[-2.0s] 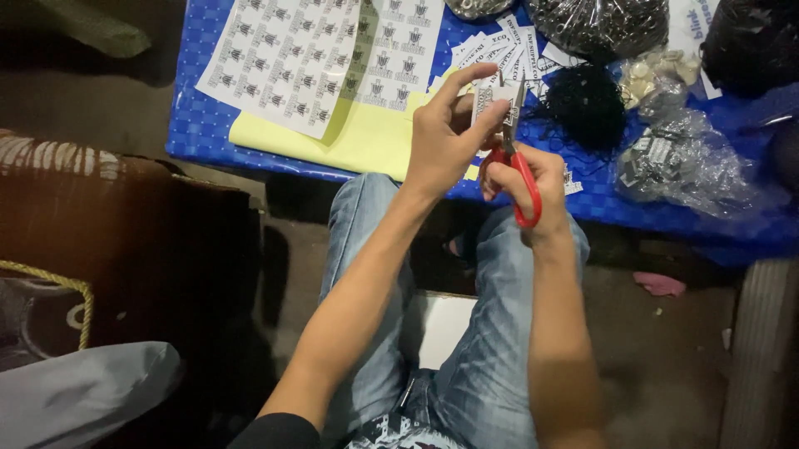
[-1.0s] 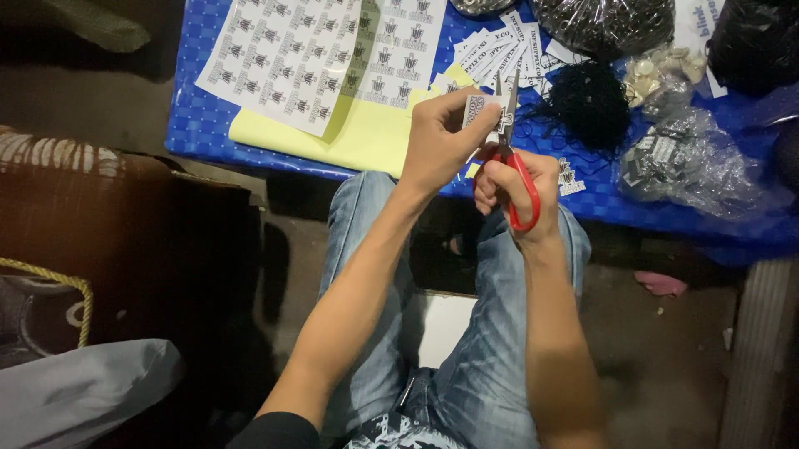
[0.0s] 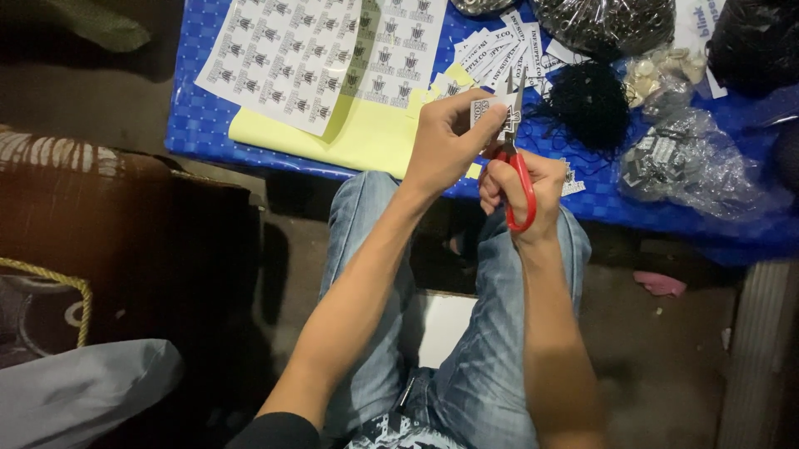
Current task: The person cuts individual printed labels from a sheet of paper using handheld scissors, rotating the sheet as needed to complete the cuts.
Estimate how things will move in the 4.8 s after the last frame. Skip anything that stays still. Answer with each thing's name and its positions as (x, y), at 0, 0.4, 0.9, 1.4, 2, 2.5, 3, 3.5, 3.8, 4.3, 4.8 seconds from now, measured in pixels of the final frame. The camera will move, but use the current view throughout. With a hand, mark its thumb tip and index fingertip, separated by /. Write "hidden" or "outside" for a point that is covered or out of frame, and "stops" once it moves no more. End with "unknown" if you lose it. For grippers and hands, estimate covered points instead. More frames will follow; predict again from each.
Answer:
red-handled scissors: (511, 151) (511, 151) (510, 149) (510, 149) (513, 149) (568, 104) (555, 62) (569, 80) (581, 90) (564, 93) (558, 93)
small printed paper label: (492, 115) (491, 117) (491, 115) (491, 115) (497, 118) (482, 86) (494, 82) (501, 90) (530, 92) (531, 85) (506, 79)
left hand: (502, 109)/(506, 119) (502, 113)/(505, 124) (499, 110)/(504, 123) (504, 111)/(506, 126) (509, 116)/(502, 133) (480, 91)/(491, 99) (461, 75)/(467, 101) (501, 103)/(502, 101) (523, 110)/(517, 111) (510, 99)/(518, 112) (487, 87)/(499, 102)
right hand: (490, 158)/(493, 193) (490, 157)/(497, 190) (492, 156)/(498, 188) (493, 155)/(498, 189) (492, 154)/(496, 190) (526, 143)/(550, 91) (518, 82)/(532, 48) (524, 102)/(556, 63) (538, 98)/(570, 79) (535, 103)/(551, 84) (561, 115)/(538, 84)

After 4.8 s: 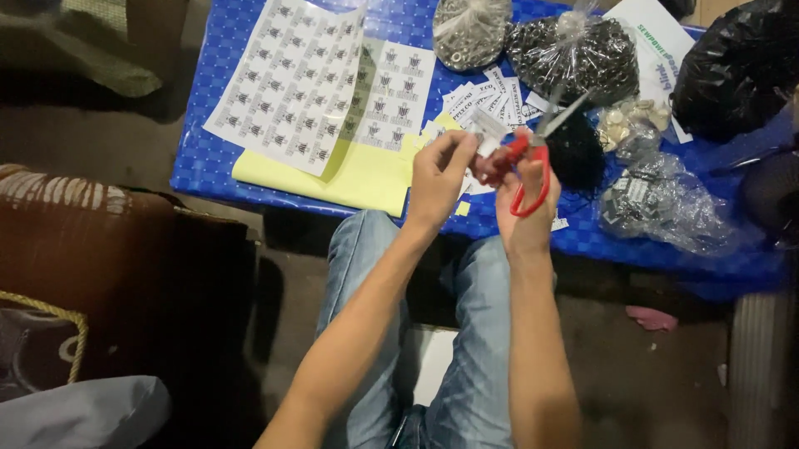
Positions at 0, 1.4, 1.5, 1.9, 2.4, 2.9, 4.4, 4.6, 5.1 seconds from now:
red-handled scissors: (534, 142) (482, 175) stops
right hand: (537, 161)/(518, 133) (480, 208)/(464, 211) (479, 208)/(461, 210) (480, 206)/(462, 211) (479, 205)/(462, 214) (477, 201)/(463, 212) (468, 202)/(466, 205) (468, 199)/(465, 189) (469, 201)/(464, 187)

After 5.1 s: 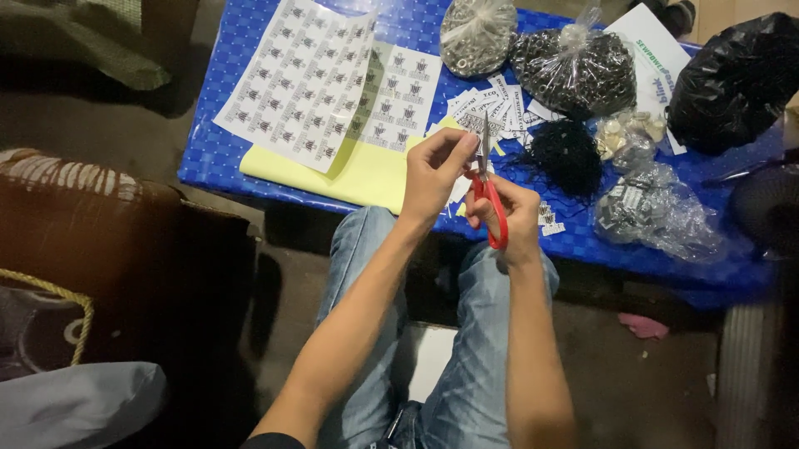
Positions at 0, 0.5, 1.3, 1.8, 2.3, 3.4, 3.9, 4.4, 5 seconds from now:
red-handled scissors: (483, 178) (489, 176) (496, 180) (494, 179) (492, 178) (495, 175) stops
small printed paper label: (479, 131) (479, 136) (489, 139) (482, 141) (481, 140) (485, 139) (485, 140) (486, 141) (490, 144)
left hand: (475, 138)/(478, 144) (475, 140)/(480, 151) (487, 140)/(490, 153) (483, 146)/(482, 162) (482, 145)/(481, 165) (485, 145)/(486, 159) (485, 146)/(486, 160) (488, 146)/(489, 160) (491, 150)/(491, 165)
right hand: (471, 203)/(466, 191) (477, 203)/(471, 192) (481, 193)/(484, 217) (484, 200)/(475, 221) (478, 199)/(469, 220) (481, 195)/(471, 218) (479, 192)/(474, 217) stops

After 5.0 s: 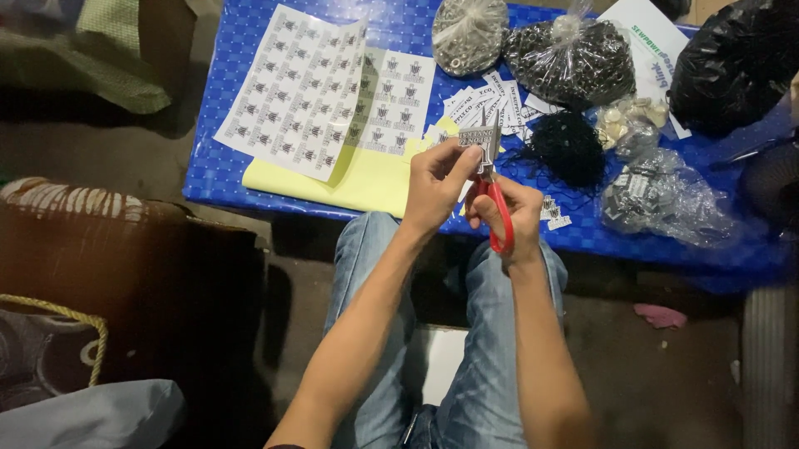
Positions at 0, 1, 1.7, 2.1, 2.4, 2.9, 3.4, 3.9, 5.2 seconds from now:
red-handled scissors: (488, 176) (479, 178) (479, 178) (481, 178) (482, 176) (487, 174) (542, 154) (481, 180) (489, 177)
small printed paper label: (478, 143) (468, 147) (470, 147) (471, 147) (471, 146) (443, 126) (488, 163) (473, 147) (483, 159)
left hand: (479, 149)/(481, 165) (466, 145)/(471, 153) (470, 146)/(476, 156) (471, 147)/(478, 153) (472, 145)/(480, 152) (435, 121)/(446, 133) (490, 162)/(487, 160) (474, 147)/(473, 141) (474, 150)/(479, 159)
right hand: (467, 196)/(470, 214) (462, 196)/(462, 209) (457, 195)/(458, 216) (456, 195)/(458, 216) (461, 194)/(463, 215) (463, 189)/(465, 176) (504, 160)/(523, 145) (453, 201)/(458, 194) (468, 192)/(467, 209)

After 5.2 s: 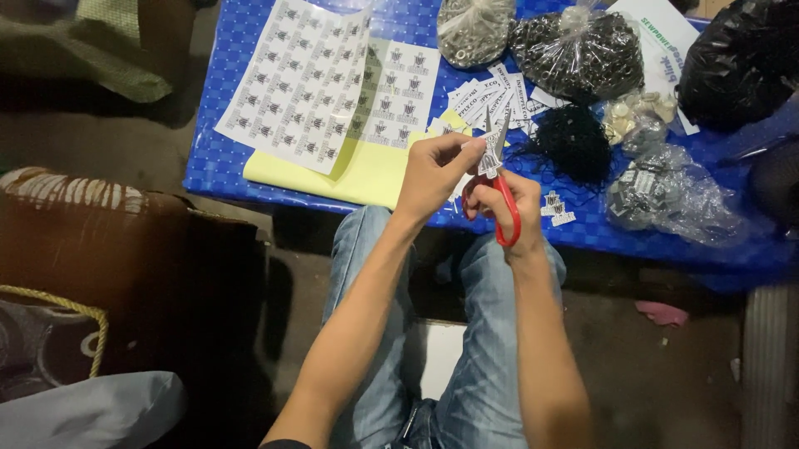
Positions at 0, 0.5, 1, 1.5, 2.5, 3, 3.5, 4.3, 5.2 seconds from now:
red-handled scissors: (496, 172) (497, 169) (496, 169) (496, 170) (535, 150) (541, 146) (496, 174) stops
small printed paper label: (489, 153) (495, 150) (497, 152) (497, 153) (484, 152) (488, 157) (484, 159) (479, 166) (475, 168)
right hand: (473, 187)/(472, 204) (469, 184)/(472, 200) (469, 184)/(475, 203) (474, 186)/(474, 203) (524, 150)/(514, 150) (529, 156)/(526, 132) (474, 199)/(477, 170) (484, 200)/(478, 173) (481, 199)/(477, 172)

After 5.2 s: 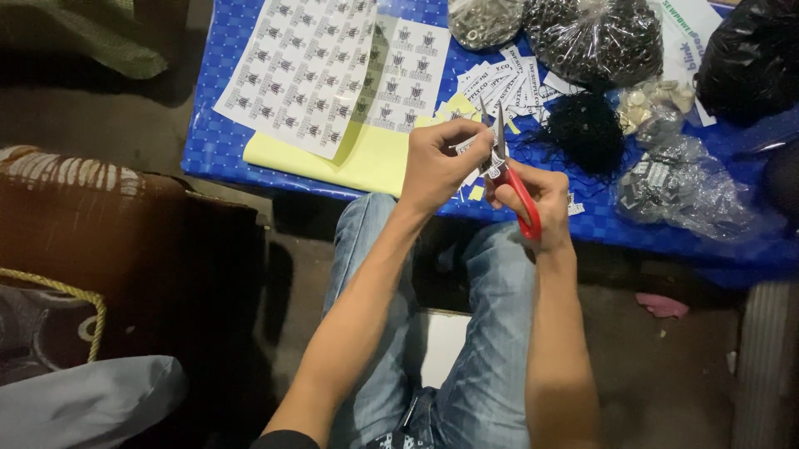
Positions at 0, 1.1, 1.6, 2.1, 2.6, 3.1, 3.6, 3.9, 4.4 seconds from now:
red-handled scissors: (502, 166) (503, 158) (506, 163) (508, 169) (507, 166) (533, 144) (557, 136) (583, 133) (581, 132)
small printed paper label: (486, 157) (494, 146) (495, 154) (493, 160) (494, 158) (503, 153) (504, 160) (526, 146) (520, 143)
left hand: (492, 137)/(492, 140) (487, 125)/(492, 129) (492, 132)/(496, 140) (494, 141)/(496, 144) (492, 139)/(497, 143) (499, 135)/(504, 139) (483, 121)/(495, 128) (448, 144)/(468, 145) (512, 141)/(510, 152)
right hand: (490, 190)/(486, 161) (491, 171)/(483, 187) (493, 179)/(490, 188) (499, 189)/(496, 164) (497, 185)/(491, 176) (517, 160)/(512, 147) (519, 148)/(539, 128) (546, 136)/(571, 120) (540, 136)/(566, 122)

